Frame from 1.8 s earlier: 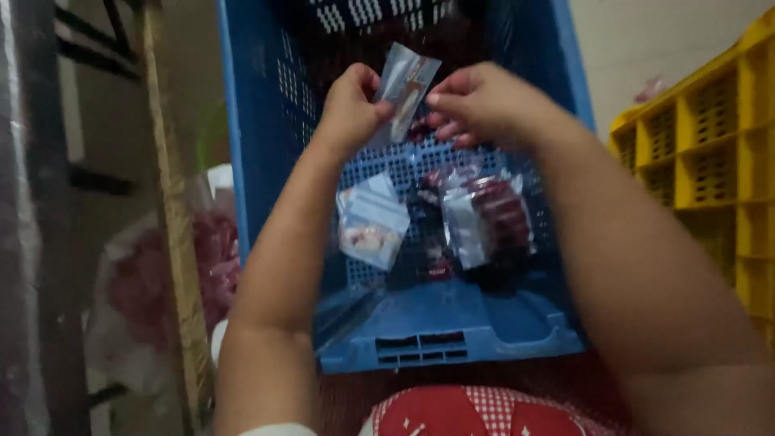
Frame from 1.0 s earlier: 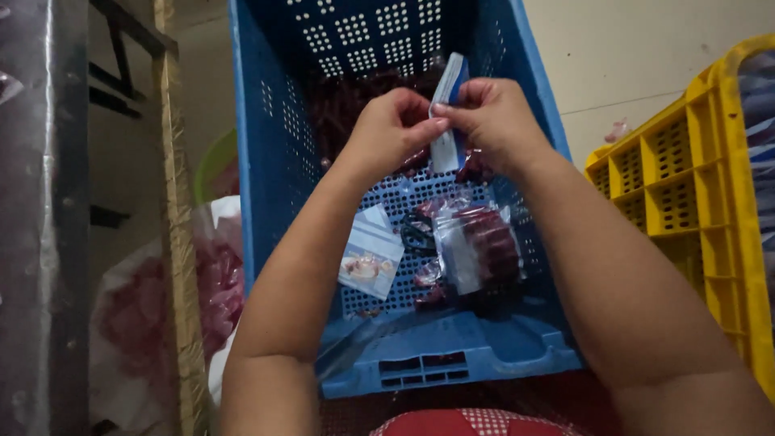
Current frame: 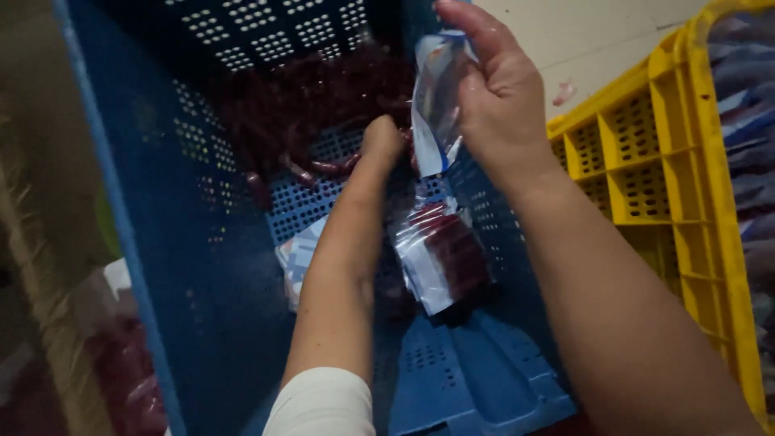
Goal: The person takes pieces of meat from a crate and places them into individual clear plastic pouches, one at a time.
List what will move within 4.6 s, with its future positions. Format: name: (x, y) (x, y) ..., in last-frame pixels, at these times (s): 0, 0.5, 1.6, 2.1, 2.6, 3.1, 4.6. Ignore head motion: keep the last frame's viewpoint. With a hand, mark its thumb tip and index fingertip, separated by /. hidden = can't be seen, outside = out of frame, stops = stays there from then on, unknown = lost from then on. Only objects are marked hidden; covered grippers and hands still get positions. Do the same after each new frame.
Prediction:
clear printed plastic pouch: (437, 103) (415, 115) (386, 128) (384, 122) (332, 85) (348, 77) (366, 77)
red sausage piece: hidden (373, 142) hidden hidden (358, 111) (359, 112) (403, 117)
left hand: (406, 132)/(396, 134) (372, 159)/(368, 151) (381, 152)/(381, 152) (396, 160)/(393, 146) (323, 127)/(331, 114) (362, 138)/(354, 108) (344, 83)/(330, 64)
right hand: (462, 60)/(441, 7) (415, 75)/(413, 54) (375, 91)/(368, 87) (387, 84)/(371, 90) (396, 79)/(397, 50) (383, 70)/(378, 84) (402, 69)/(397, 58)

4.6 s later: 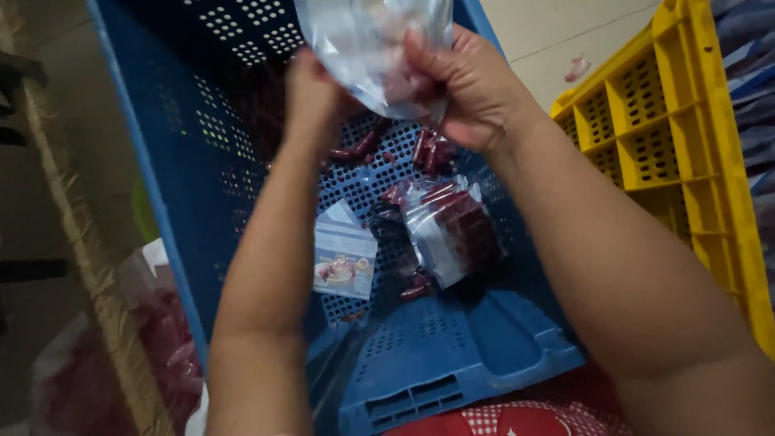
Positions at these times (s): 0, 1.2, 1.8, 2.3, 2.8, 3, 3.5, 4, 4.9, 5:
clear printed plastic pouch: (373, 51) (385, 38) (376, 57) (392, 63) (391, 68) (401, 65) (412, 27) (384, 64) (401, 65) (403, 61)
red sausage piece: (409, 87) (399, 94) (402, 117) hidden hidden hidden (416, 95) (403, 122) (417, 108) (418, 106)
red sausage piece: hidden (280, 48) (360, 89) (396, 82) (409, 74) (412, 73) (418, 69) hidden hidden hidden
red sausage piece: hidden hidden hidden hidden (438, 159) (439, 162) (328, 77) (353, 79) (401, 79) (406, 74)
left hand: (354, 65)/(341, 48) (257, 45)/(242, 21) (383, 88)/(368, 87) (359, 86)/(345, 88) (407, 154)/(411, 139) (446, 178)/(431, 163) (328, 88)/(318, 75) (374, 90)/(360, 82) (361, 79)/(334, 71) (332, 60)/(317, 58)
right hand: (406, 39)/(402, 32) (419, 10)/(395, 11) (391, 66)/(379, 54) (417, 42)/(393, 36) (442, 27)/(397, 26) (437, 39)/(418, 32) outside/(409, 2) (398, 53)/(387, 48) (414, 46)/(392, 42) (414, 42)/(394, 44)

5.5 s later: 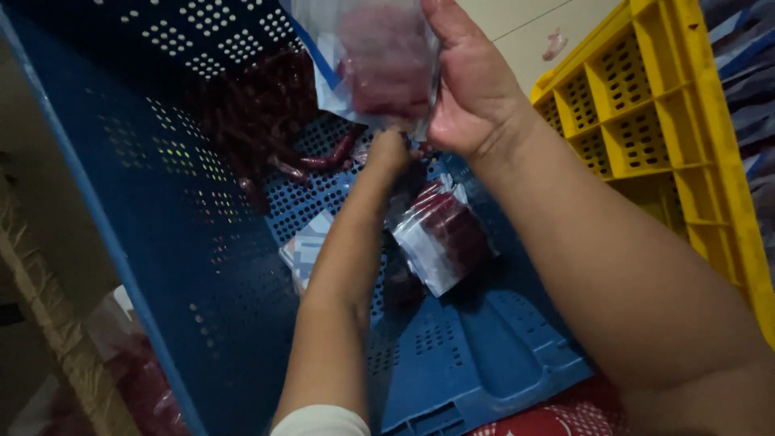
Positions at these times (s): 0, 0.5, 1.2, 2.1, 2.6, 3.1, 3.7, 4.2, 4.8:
clear printed plastic pouch: (369, 58) (379, 27) (375, 25) (369, 34) (396, 20) (395, 26) (377, 21) (353, 40) (363, 56)
red sausage piece: (390, 104) (384, 92) (380, 91) hidden hidden hidden (387, 96) hidden hidden
red sausage piece: (387, 81) (386, 67) (383, 65) hidden hidden hidden (388, 69) hidden hidden
red sausage piece: (385, 53) (388, 39) (384, 34) hidden hidden hidden (388, 37) hidden hidden
red sausage piece: hidden (371, 160) (371, 151) (348, 37) outside outside outside hidden hidden
red sausage piece: hidden (427, 143) (427, 143) (427, 143) (427, 143) (351, 84) (256, 10) (314, 25) outside
crumpled pink sausage casings: hidden hidden hidden hidden (293, 89) (277, 87) (260, 84) (267, 72) (280, 48)
left hand: (421, 153)/(409, 135) (365, 164)/(358, 161) (372, 157)/(366, 167) (348, 18)/(344, 39) (289, 23)/(256, 14) (431, 130)/(426, 129) (241, 18)/outside (329, 32)/(306, 16) (340, 43)/(326, 52)
right hand: outside/(368, 6) outside outside (389, 19)/outside outside outside outside (355, 6)/outside (349, 6)/(339, 11)

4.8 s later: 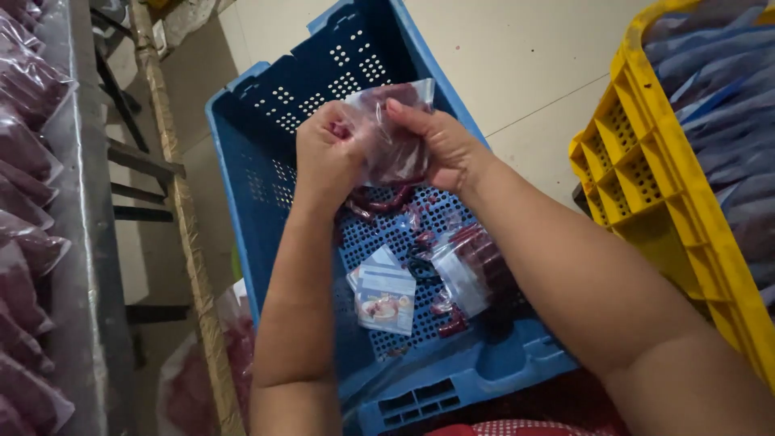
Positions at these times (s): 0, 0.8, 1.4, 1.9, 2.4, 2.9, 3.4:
clear printed plastic pouch: (392, 131) (401, 128) (381, 146) (372, 143) (361, 168) (361, 185) (354, 186)
red sausage piece: (394, 97) (407, 91) (391, 105) (390, 106) (370, 126) (362, 140) (358, 145)
crumpled pink sausage casings: (340, 130) (218, 324) hidden hidden hidden hidden hidden
left hand: (376, 125)/(366, 130) (203, 327)/(203, 316) (188, 350)/(218, 341) (212, 352)/(218, 367) (238, 331)/(224, 321) (382, 231)/(362, 191) (358, 225)/(338, 237)
right hand: (383, 103)/(381, 106) (391, 112)/(395, 117) (386, 143)/(379, 124) (386, 159)/(378, 129) (373, 133)/(367, 136) (364, 152)/(357, 149) (361, 152)/(355, 151)

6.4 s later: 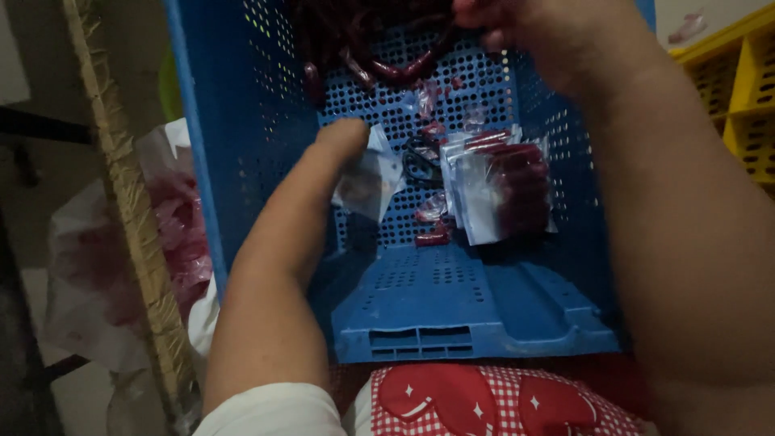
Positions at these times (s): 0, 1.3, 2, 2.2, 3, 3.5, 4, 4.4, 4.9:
clear printed plastic pouch: (368, 182) outside outside outside (491, 5) outside outside outside outside
red sausage piece: (357, 69) (357, 69) (357, 69) (359, 73) outside (465, 23) (445, 3) hidden hidden
left hand: (358, 143)/(362, 146) (481, 36)/outside outside (364, 46)/(362, 57) outside (453, 39)/(448, 31) (421, 13)/(411, 8) (443, 9)/outside outside

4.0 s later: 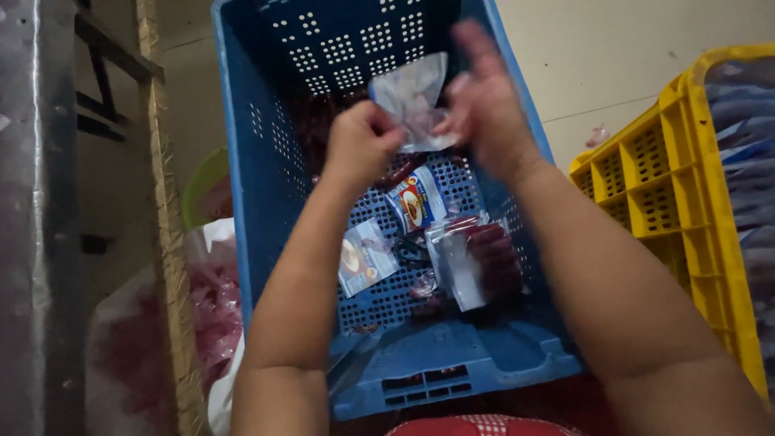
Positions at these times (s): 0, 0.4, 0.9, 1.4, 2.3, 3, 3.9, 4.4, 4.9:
clear printed plastic pouch: (414, 102) (434, 92) (452, 72) (490, 61) (466, 70) (473, 74) (501, 62) (490, 54) (472, 73)
red sausage piece: (423, 129) (425, 121) (447, 106) (476, 78) (460, 103) (474, 112) (486, 87) (480, 88) (475, 108)
red sausage piece: hidden hidden hidden (396, 92) (389, 65) (449, 79) (498, 85) (485, 82) (475, 102)
red sausage piece: hidden hidden hidden hidden hidden hidden hidden (381, 58) (452, 71)
left hand: (406, 134)/(399, 132) (421, 132)/(413, 106) (423, 102)/(409, 103) (400, 102)/(401, 92) (376, 77)/(374, 66) (444, 86)/(446, 79) (412, 138)/(398, 140) (380, 73)/(379, 58) (459, 78)/(442, 83)
right hand: (449, 92)/(457, 34) (438, 106)/(436, 90) (456, 90)/(447, 71) (505, 54)/(488, 35) (500, 51)/(476, 49) (488, 60)/(466, 61) (549, 27)/(496, 34) (537, 28)/(490, 37) (481, 58)/(471, 58)

